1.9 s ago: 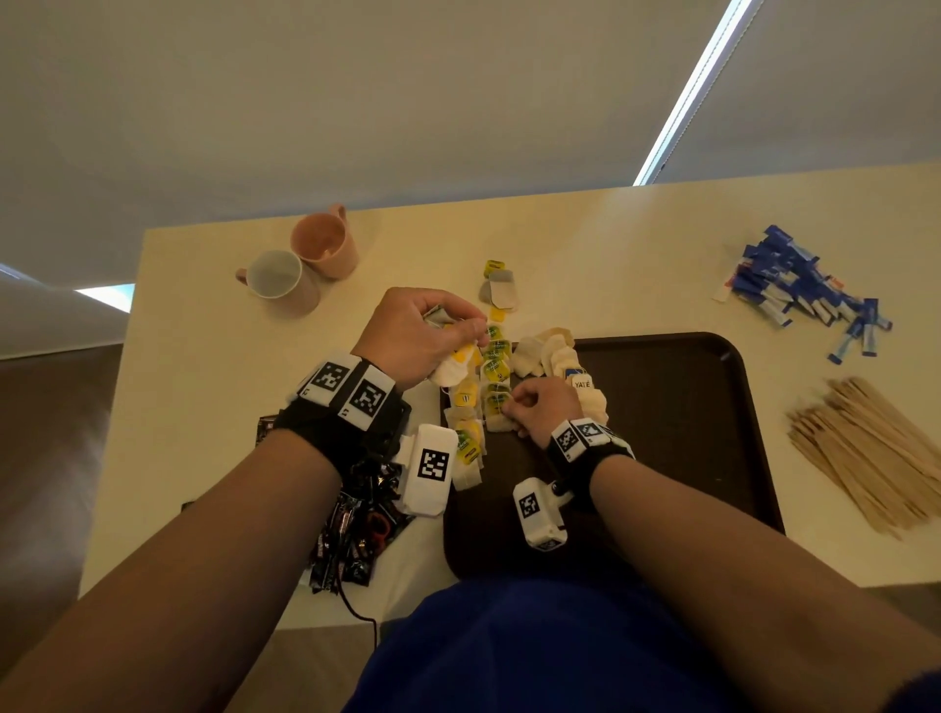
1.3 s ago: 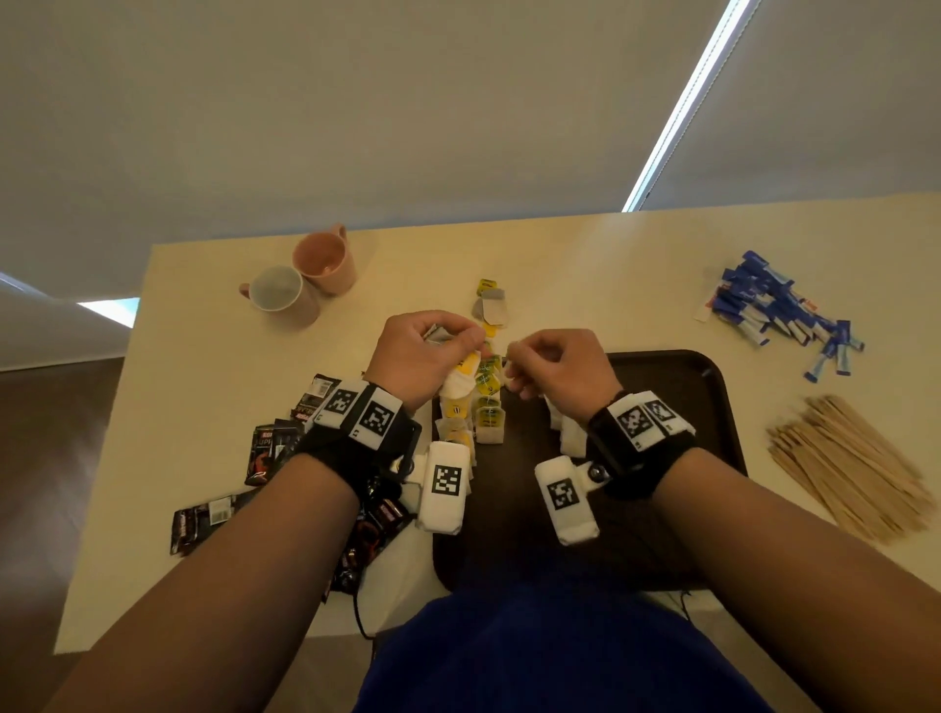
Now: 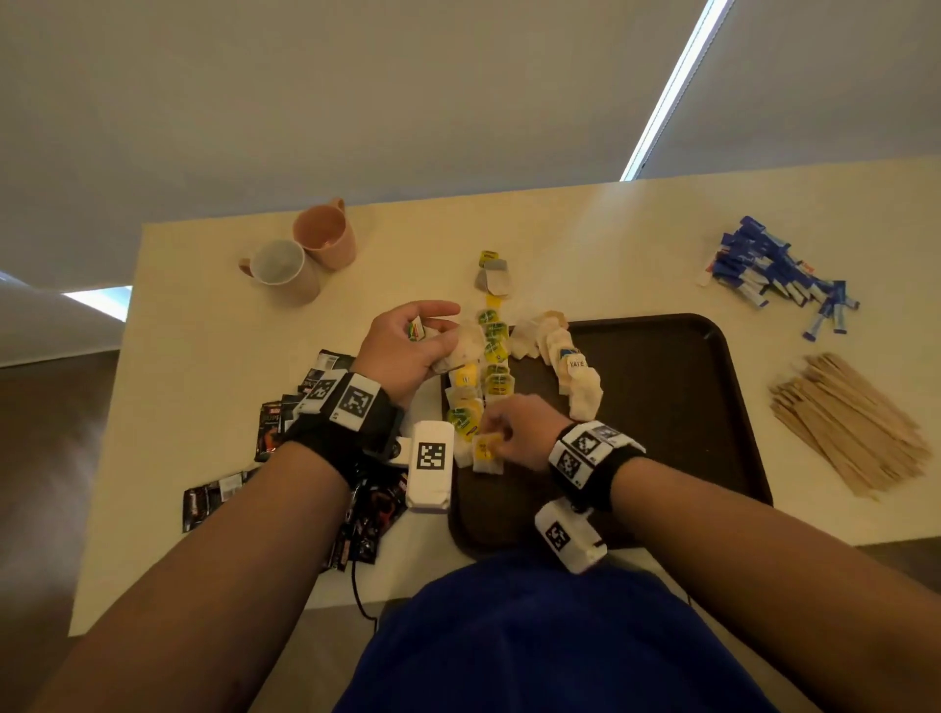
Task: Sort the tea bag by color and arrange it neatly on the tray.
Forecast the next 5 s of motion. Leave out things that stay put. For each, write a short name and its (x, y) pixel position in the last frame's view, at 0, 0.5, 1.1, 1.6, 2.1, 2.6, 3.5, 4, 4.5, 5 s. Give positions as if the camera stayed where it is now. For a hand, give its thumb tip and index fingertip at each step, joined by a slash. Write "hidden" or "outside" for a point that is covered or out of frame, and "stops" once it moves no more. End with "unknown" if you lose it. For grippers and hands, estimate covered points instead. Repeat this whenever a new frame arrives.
yellow-tagged tea bag: (487, 448) (463, 455) (466, 458) (466, 458) (464, 455) (464, 453) (469, 429) stops
green-tagged tea bag: (465, 419) (465, 419) (465, 419) (462, 422) (465, 422) (472, 413) (503, 387) (500, 398) stops
left hand: (456, 338)/(461, 311) (453, 362)/(462, 336) (448, 363)/(455, 340) (459, 444)/(440, 429) (456, 449)/(444, 448) (457, 451)/(444, 448) (465, 419)/(451, 416) (466, 420)/(448, 417) (461, 336)/(487, 337) (469, 364)/(495, 340)
right hand: (490, 443)/(479, 434) (471, 449)/(470, 440) (490, 401)/(491, 402) (461, 431)/(450, 397) (468, 426)/(465, 421) (478, 425)/(470, 403) (504, 394)/(509, 370) (516, 402)/(520, 396) (477, 366)/(484, 346) (503, 354)/(489, 349)

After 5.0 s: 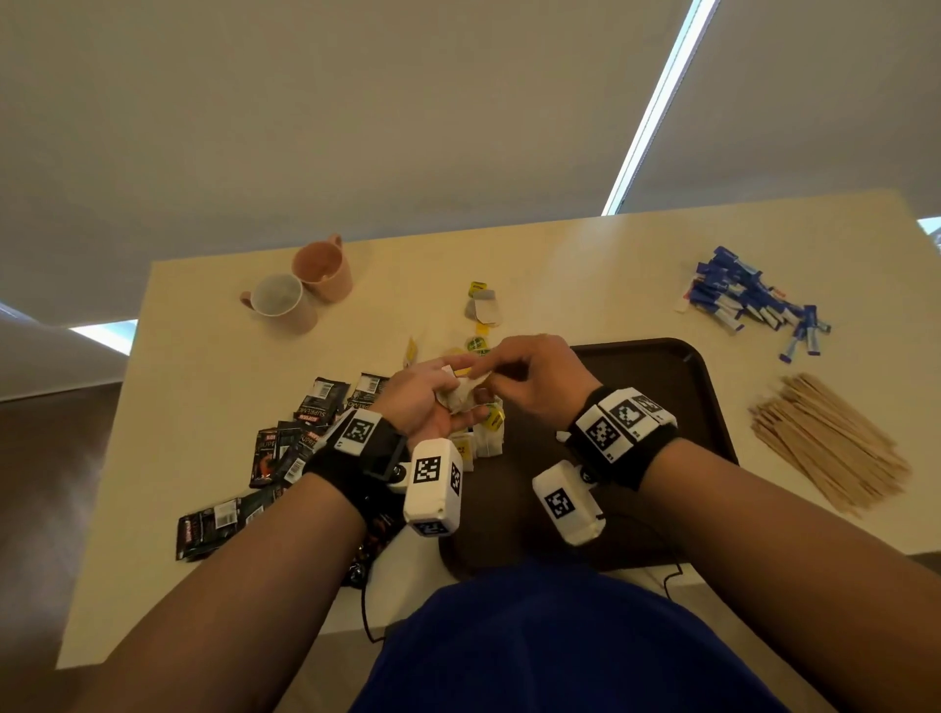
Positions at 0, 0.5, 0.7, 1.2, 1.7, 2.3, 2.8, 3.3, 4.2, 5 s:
white tea bag: (465, 391) (490, 372) (506, 357) (575, 438) (569, 432) (569, 435) (569, 435) (569, 435) hidden hidden
white tea bag with dark tag: hidden (441, 391) (436, 396) (456, 400) (485, 392) (490, 392) (494, 391) (559, 407) (558, 437) (536, 438)
row of white tea bags: (557, 386) (557, 386) (557, 386) (557, 386) (557, 386) (557, 386) (557, 386) (557, 386) (557, 386) (536, 387)
left hand: (456, 388)/(480, 365) (444, 376)/(459, 374) (438, 368)/(457, 374) (457, 386)/(481, 384) (475, 423)/(498, 389) (480, 395)/(501, 397) (497, 384)/(506, 402) (480, 387)/(493, 383) (468, 400)/(482, 395) (452, 401)/(463, 396)
right hand: (487, 377)/(473, 372) (500, 360)/(494, 353) (512, 345)/(508, 349) (570, 421)/(568, 424) (577, 411)/(578, 397) (493, 379)/(490, 371) (493, 384)/(487, 367) (562, 401)/(560, 399) (559, 435)/(574, 402) (555, 405)/(555, 380)

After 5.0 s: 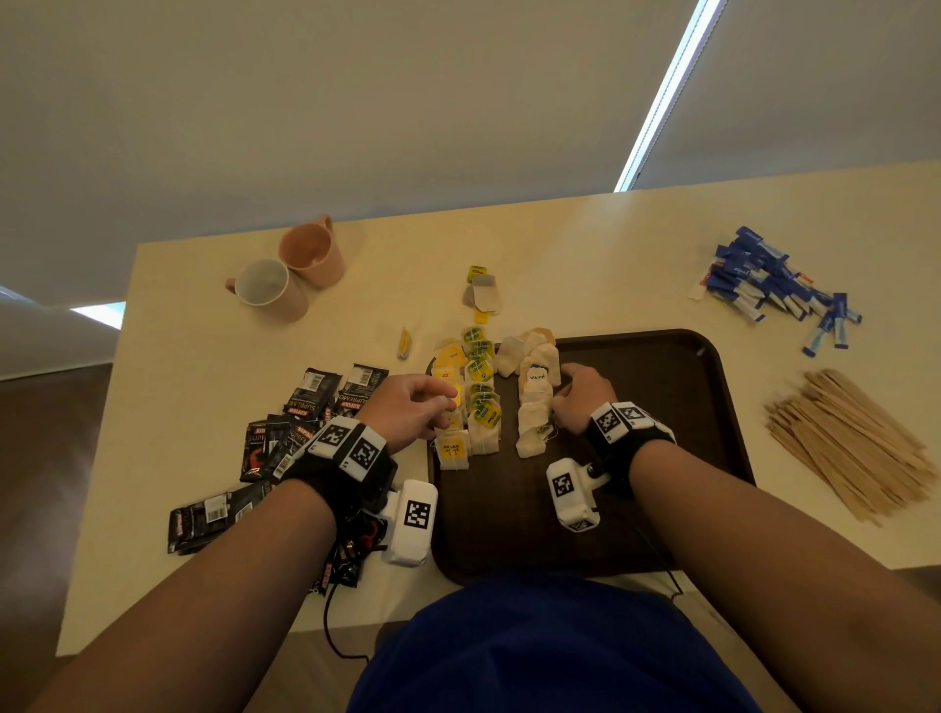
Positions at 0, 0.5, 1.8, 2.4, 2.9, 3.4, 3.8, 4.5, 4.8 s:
white tea bag: (509, 357) (509, 357) (509, 357) (509, 357) (509, 357) (505, 349) (504, 350) (483, 390) (501, 409)
red-tagged white tea bag: (540, 338) (540, 338) (529, 343) (525, 338) (517, 334) hidden hidden hidden (517, 332)
row of white tea bags: (535, 382) (524, 388) (516, 393) stops
left hand: (444, 399)/(455, 395) (441, 397)/(454, 393) (435, 395)/(447, 390) (436, 394)/(447, 389) (431, 395)/(443, 391) (436, 397)/(446, 391) (435, 395)/(446, 390) (482, 391)/(483, 380) (489, 411)/(490, 403)
right hand: (555, 400)/(557, 373) (550, 393)/(539, 376) (537, 350)/(536, 349) (537, 329)/(536, 328) (523, 313)/(513, 316) (500, 332)/(519, 332) (503, 335)/(510, 343) (479, 362)/(481, 367) (501, 396)/(501, 395)

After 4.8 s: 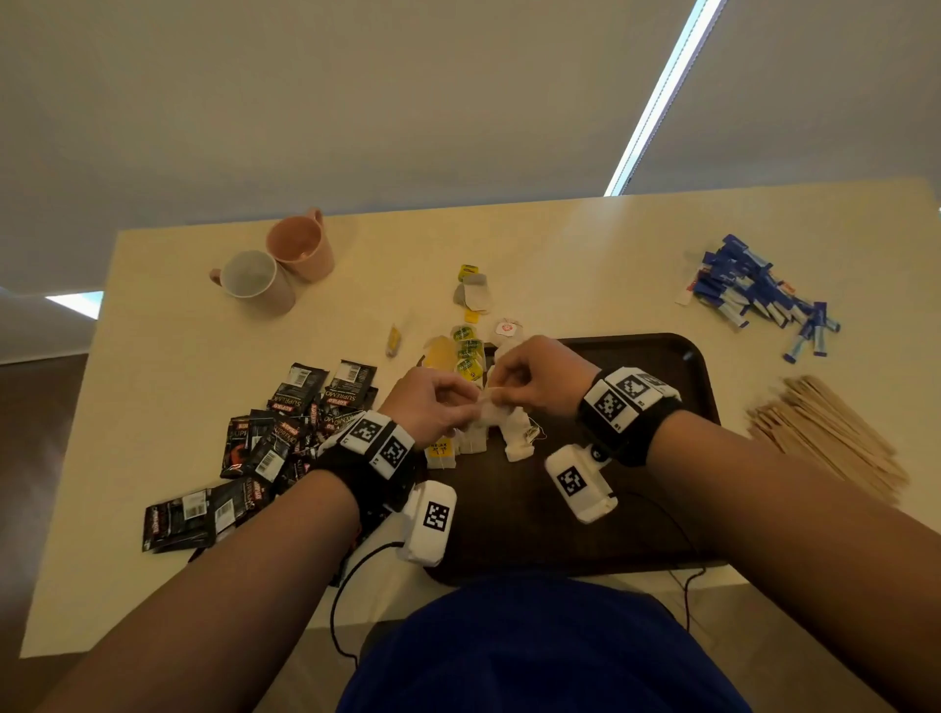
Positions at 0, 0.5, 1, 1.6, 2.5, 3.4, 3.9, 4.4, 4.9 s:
white tea bag: (490, 409) (519, 441) (517, 428) (519, 437) stops
yellow-tagged tea bag: (393, 341) (393, 340) (400, 338) (445, 470) stops
green-tagged tea bag: (468, 278) (468, 278) (468, 278) (468, 278) (465, 283) (468, 273) (465, 355) (491, 339) (492, 332)
yellow-tagged tea bag: (475, 295) (475, 295) (475, 295) (475, 295) (473, 291) (476, 275) (457, 368) (445, 355) (435, 327)
left hand: (477, 410)/(479, 403) (395, 353)/(389, 356) (403, 332)/(395, 333) (442, 463)/(444, 460) (452, 387)/(445, 390) (445, 289)/(433, 278) (446, 332)/(476, 348) (449, 346)/(468, 344) (469, 337)/(483, 319)
right hand: (491, 396)/(490, 395) (523, 435)/(518, 431) (516, 402)/(521, 398) (497, 342)/(506, 351) (482, 298)/(464, 272) (470, 279)/(469, 265) (470, 369)/(461, 327) (506, 336)/(499, 321) (513, 328)/(493, 319)

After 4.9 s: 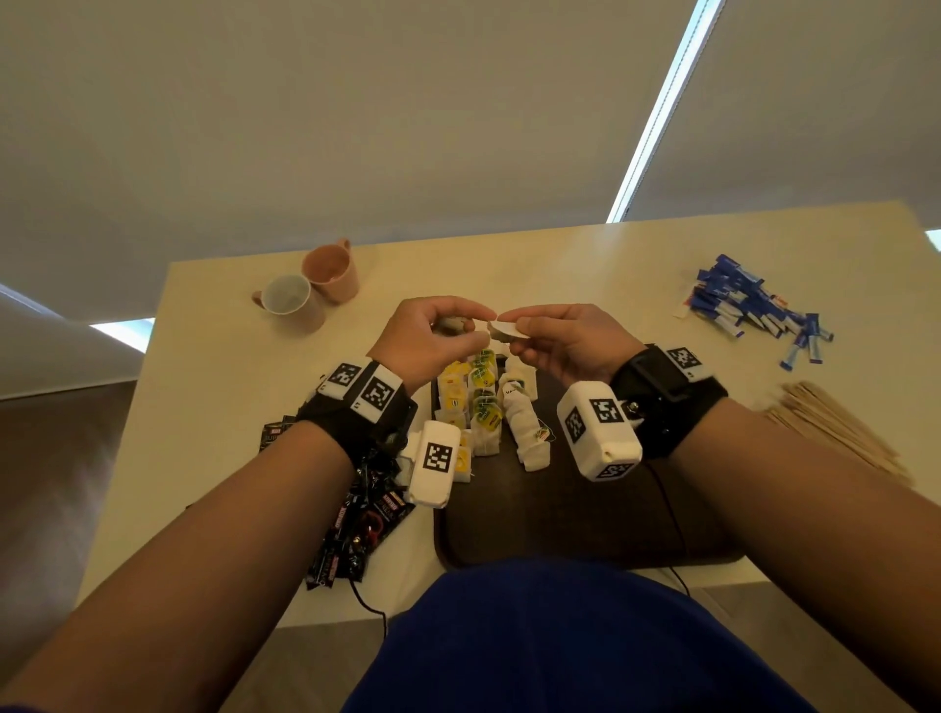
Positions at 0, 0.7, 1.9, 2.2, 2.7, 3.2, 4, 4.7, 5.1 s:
green-tagged tea bag: (503, 331) (493, 307) (498, 289) (498, 321) (487, 313) (496, 315) (494, 310) (492, 392) (482, 446)
left hand: (483, 334)/(494, 317) (485, 282)/(486, 296) (486, 268)/(494, 277) (487, 303)/(492, 314) (478, 300)/(485, 312) (482, 298)/(491, 305) (480, 281)/(494, 300) (453, 331)/(457, 339) (438, 337)/(452, 359)
right hand: (520, 325)/(503, 319) (478, 339)/(471, 329) (501, 368)/(497, 365) (513, 276)/(508, 274) (508, 285)/(498, 289) (515, 302)/(517, 299) (506, 305)/(511, 271) (490, 376)/(493, 377) (484, 445)/(482, 442)

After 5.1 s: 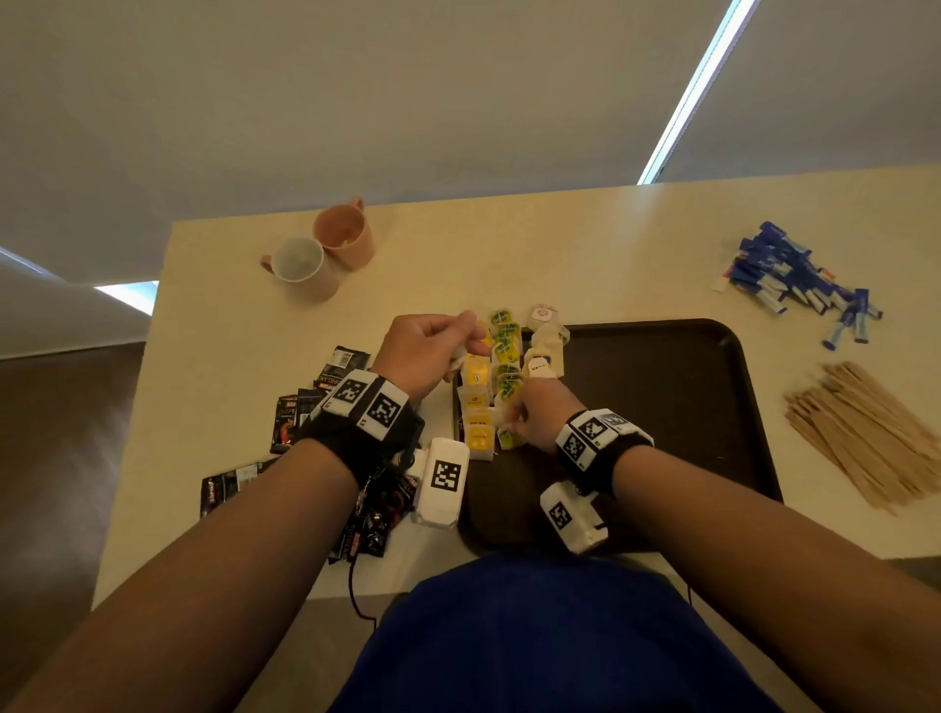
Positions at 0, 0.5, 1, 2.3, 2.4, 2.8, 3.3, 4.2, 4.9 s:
yellow-tagged tea bag: hidden (459, 355) (464, 348) (529, 299) (529, 288) (521, 277) (520, 312) (519, 316) (494, 455)
left hand: (467, 312)/(482, 337) (457, 365)/(481, 336) (457, 350)/(477, 324) (517, 268)/(525, 274) (512, 259)/(522, 263) (501, 251)/(513, 250) (504, 283)/(512, 284) (502, 290)/(515, 291) (471, 351)/(480, 350)
right hand: (509, 424)/(506, 421) (514, 409)/(513, 408) (501, 357)/(498, 345) (514, 361)/(500, 344) (510, 372)/(494, 364) (527, 396)/(491, 374) (536, 310)/(532, 314) (532, 301)/(531, 267) (491, 441)/(495, 442)

